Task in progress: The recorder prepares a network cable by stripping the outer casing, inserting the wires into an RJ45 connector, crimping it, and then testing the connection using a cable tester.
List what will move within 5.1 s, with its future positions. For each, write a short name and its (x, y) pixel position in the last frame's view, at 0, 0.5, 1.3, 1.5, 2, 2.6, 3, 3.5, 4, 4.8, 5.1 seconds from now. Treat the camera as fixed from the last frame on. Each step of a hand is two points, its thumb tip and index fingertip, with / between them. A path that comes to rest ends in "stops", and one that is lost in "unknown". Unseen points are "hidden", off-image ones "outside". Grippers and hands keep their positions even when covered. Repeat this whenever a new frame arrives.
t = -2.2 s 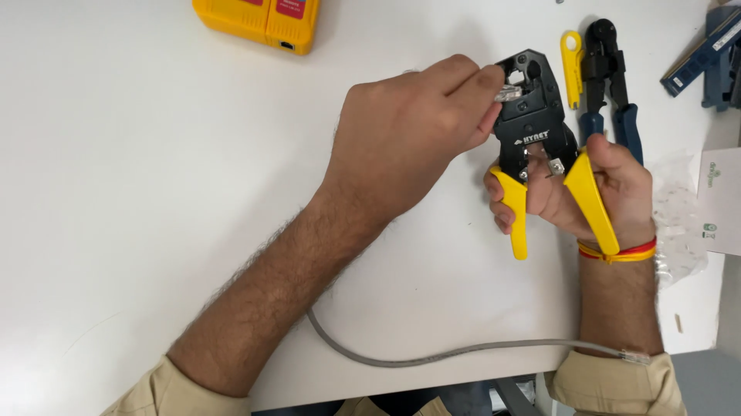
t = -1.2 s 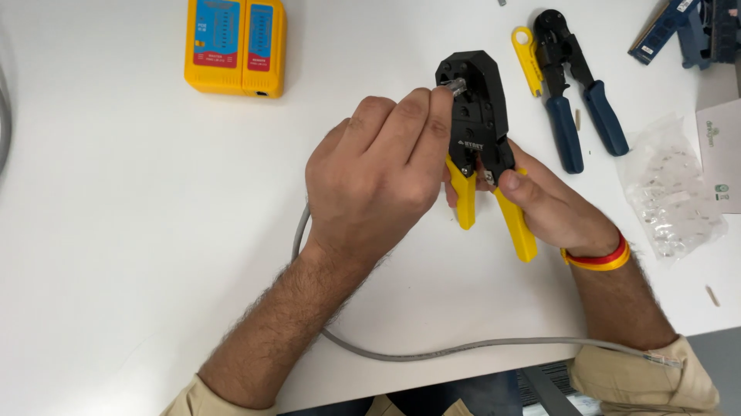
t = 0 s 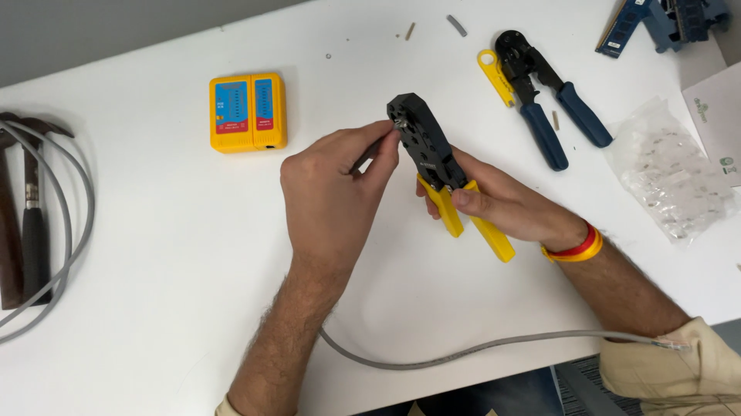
yellow-handled crimping tool: (442, 174) (433, 184) (428, 183) (424, 184) (423, 183) (425, 185) (425, 183) (425, 178) (435, 171) (431, 167) (426, 169)
left hand: (393, 138)/(387, 123) (378, 144)/(373, 131) (376, 144)/(372, 131) (377, 145)/(373, 130) (378, 146)/(372, 132) (380, 145)/(375, 133) (379, 145)/(374, 133) (378, 143)/(373, 131) (383, 131)/(377, 115) (373, 128)/(376, 120) (371, 125)/(383, 122)
right hand: (460, 193)/(418, 177) (430, 228)/(423, 207) (435, 225)/(416, 202) (425, 226)/(409, 197) (424, 226)/(411, 201) (435, 223)/(414, 201) (439, 220)/(414, 198) (431, 212)/(406, 190) (428, 199)/(416, 136) (434, 192)/(414, 136) (434, 207)/(409, 126)

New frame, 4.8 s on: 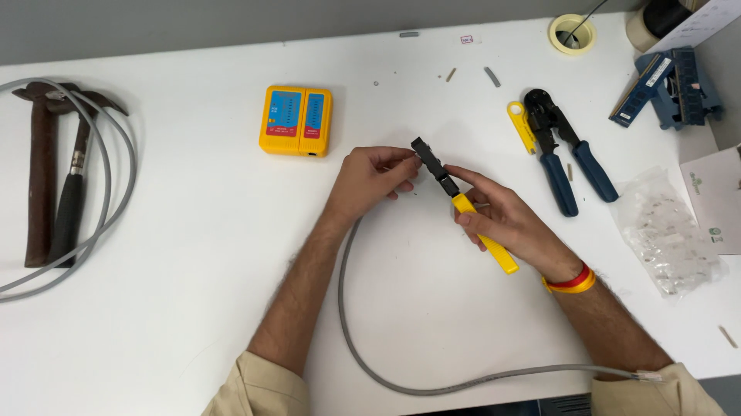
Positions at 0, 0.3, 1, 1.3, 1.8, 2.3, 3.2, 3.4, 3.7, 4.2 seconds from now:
yellow-handled crimping tool: (457, 198) (453, 198) (455, 205) (455, 207) (458, 203) (458, 200) (508, 155) (486, 151) (490, 143) (505, 165)
short gray network cable: (391, 386) (389, 388) (381, 390) (380, 396) (378, 395) (385, 403) (394, 398) (401, 393) (406, 394) (427, 348)
left hand: (411, 159)/(413, 154) (410, 157)/(418, 156) (405, 169)/(418, 157) (409, 171)/(419, 162) (406, 165)/(416, 160) (413, 169)/(418, 166) (383, 156)/(394, 182) (374, 146)/(396, 161) (369, 168)/(387, 151) (288, 147)/(294, 121)
right hand: (460, 217)/(445, 171) (457, 231)/(444, 161) (438, 223)/(424, 151) (444, 219)/(422, 154) (447, 219)/(436, 142) (447, 217)/(426, 158) (492, 168)/(494, 112) (473, 165)/(473, 124) (469, 154)/(479, 111) (616, 284)/(650, 265)

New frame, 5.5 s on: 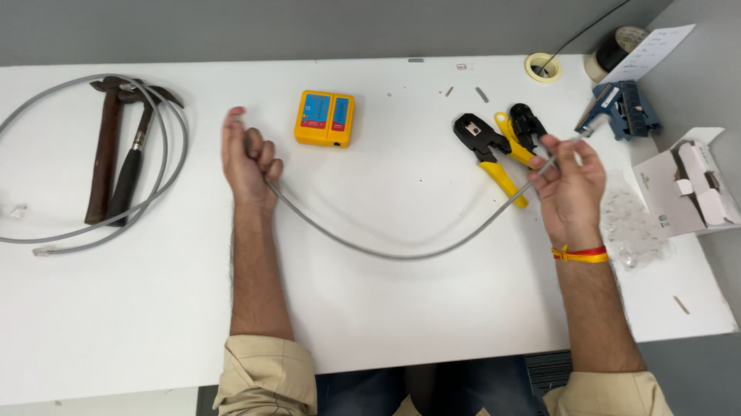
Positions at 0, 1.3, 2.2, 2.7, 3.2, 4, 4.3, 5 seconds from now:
short gray network cable: (405, 258) (413, 357) (413, 355) (414, 360) (417, 360) (426, 365) stops
yellow cable tester: (325, 119) (382, 134) (377, 112) (384, 112) (394, 109) (398, 110) (404, 115) (394, 125)
left hand: (234, 121)/(246, 108) (386, 151)/(351, 128) (369, 109)/(361, 105) (377, 113)/(362, 100) (388, 119)/(364, 86) (388, 126)/(364, 87) (400, 138)/(380, 98) (388, 131)/(373, 90)
right hand: (575, 142)/(579, 143) (418, 149)/(399, 155) (418, 143)/(392, 157) (408, 160)/(402, 159) (418, 160)/(428, 160) (419, 160)/(410, 176) (422, 157)/(414, 171) (416, 164)/(407, 178)

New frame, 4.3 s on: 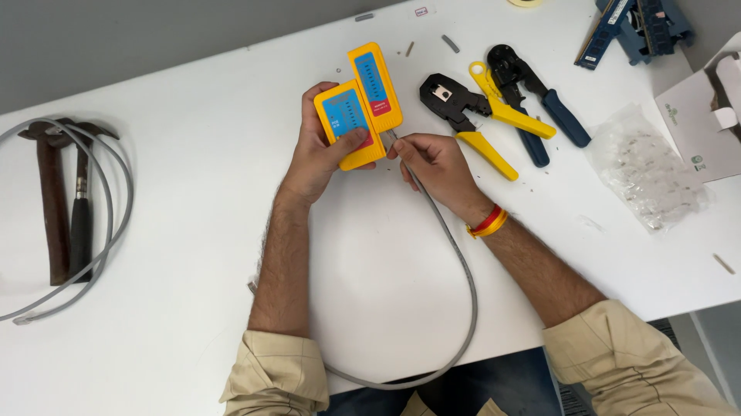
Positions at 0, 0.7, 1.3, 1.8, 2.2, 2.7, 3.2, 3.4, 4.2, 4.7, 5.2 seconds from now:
short gray network cable: (431, 377) (434, 383) (435, 383) (431, 380) (429, 382) (434, 382) (431, 380) (430, 379) (430, 373) (428, 377) (452, 389)
yellow cable tester: (358, 111) (349, 124) (349, 134) (347, 135) (345, 134) (340, 136) (341, 132) (338, 137) (341, 137) (339, 131) (341, 129)
left hand: (366, 131)/(336, 84) (352, 123)/(326, 75) (354, 125)/(334, 86) (329, 108)/(331, 106) (326, 108)/(328, 97) (328, 110)/(328, 97) (325, 109)/(325, 95) (325, 110)/(324, 99) (321, 109)/(320, 102) (322, 103)/(325, 92) (338, 107)/(332, 82)
right hand: (398, 146)/(392, 161) (391, 156)/(385, 172) (391, 157)/(388, 177) (393, 155)/(389, 172) (389, 157)/(385, 177) (387, 160)/(387, 183) (388, 158)/(380, 160) (390, 158)/(383, 157) (388, 166)/(397, 165) (389, 156)/(392, 151) (395, 162)/(387, 167)

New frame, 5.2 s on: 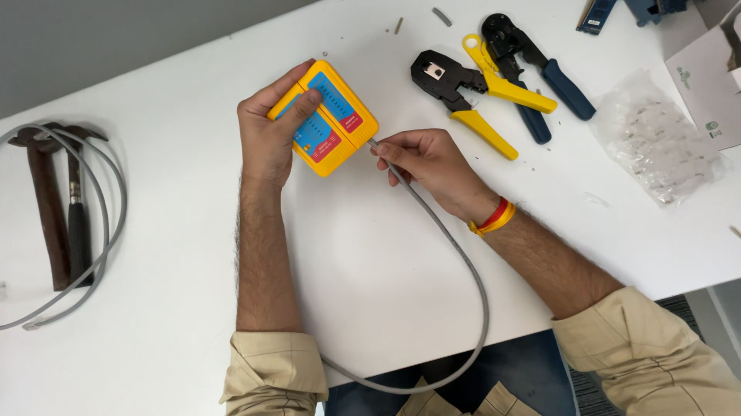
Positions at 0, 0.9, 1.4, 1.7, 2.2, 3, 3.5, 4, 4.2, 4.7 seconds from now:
short gray network cable: (446, 380) (441, 372) (517, 374) (522, 346) (510, 347) (511, 351) (486, 349) (480, 341) (481, 348) (472, 358)
yellow cable tester: (324, 118) (313, 124) (325, 170) (313, 188) (312, 191) (310, 189) (281, 203) (286, 210) stops
left hand: (319, 95)/(312, 68) (311, 137)/(282, 85) (326, 184)/(338, 140) (323, 195)/(343, 153) (327, 195)/(350, 156) (326, 188)/(342, 144) (326, 146)/(304, 184) (335, 163)/(309, 196) (331, 158)/(308, 192) (313, 146)/(315, 178)
right hand: (383, 150)/(375, 156) (403, 123)/(391, 124) (363, 174)/(362, 170) (356, 186)/(358, 185) (358, 182)/(362, 182) (355, 172)/(354, 172) (329, 196)/(317, 181) (344, 196)/(322, 188) (335, 200)/(320, 186) (320, 242)/(313, 228)

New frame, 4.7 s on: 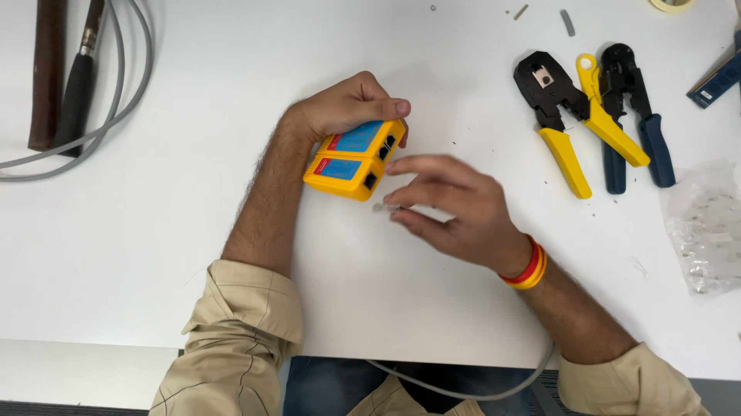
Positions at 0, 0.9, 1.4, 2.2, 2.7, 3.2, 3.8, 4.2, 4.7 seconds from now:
short gray network cable: (533, 378) (528, 382) (515, 369) (524, 358) (543, 376) (551, 377) (527, 363) (532, 360) (554, 362)
yellow cable tester: (355, 157) (358, 167) (360, 168) (361, 161) (361, 158) (371, 157) (380, 157) stops
left hand: (410, 106)/(389, 140) (412, 132)/(398, 146) (423, 135)/(384, 152) (420, 130)/(381, 144) (419, 126)/(391, 135) (428, 125)/(395, 133) (431, 132)/(402, 126) (434, 137)/(400, 129) (435, 119)/(399, 129)
right hand: (395, 208)/(395, 192) (404, 196)/(399, 185) (395, 210)/(386, 197) (392, 205)/(392, 194) (396, 192)/(398, 200) (394, 189)/(399, 196) (402, 196)/(399, 201) (399, 197)/(396, 201) (450, 207)/(466, 173)

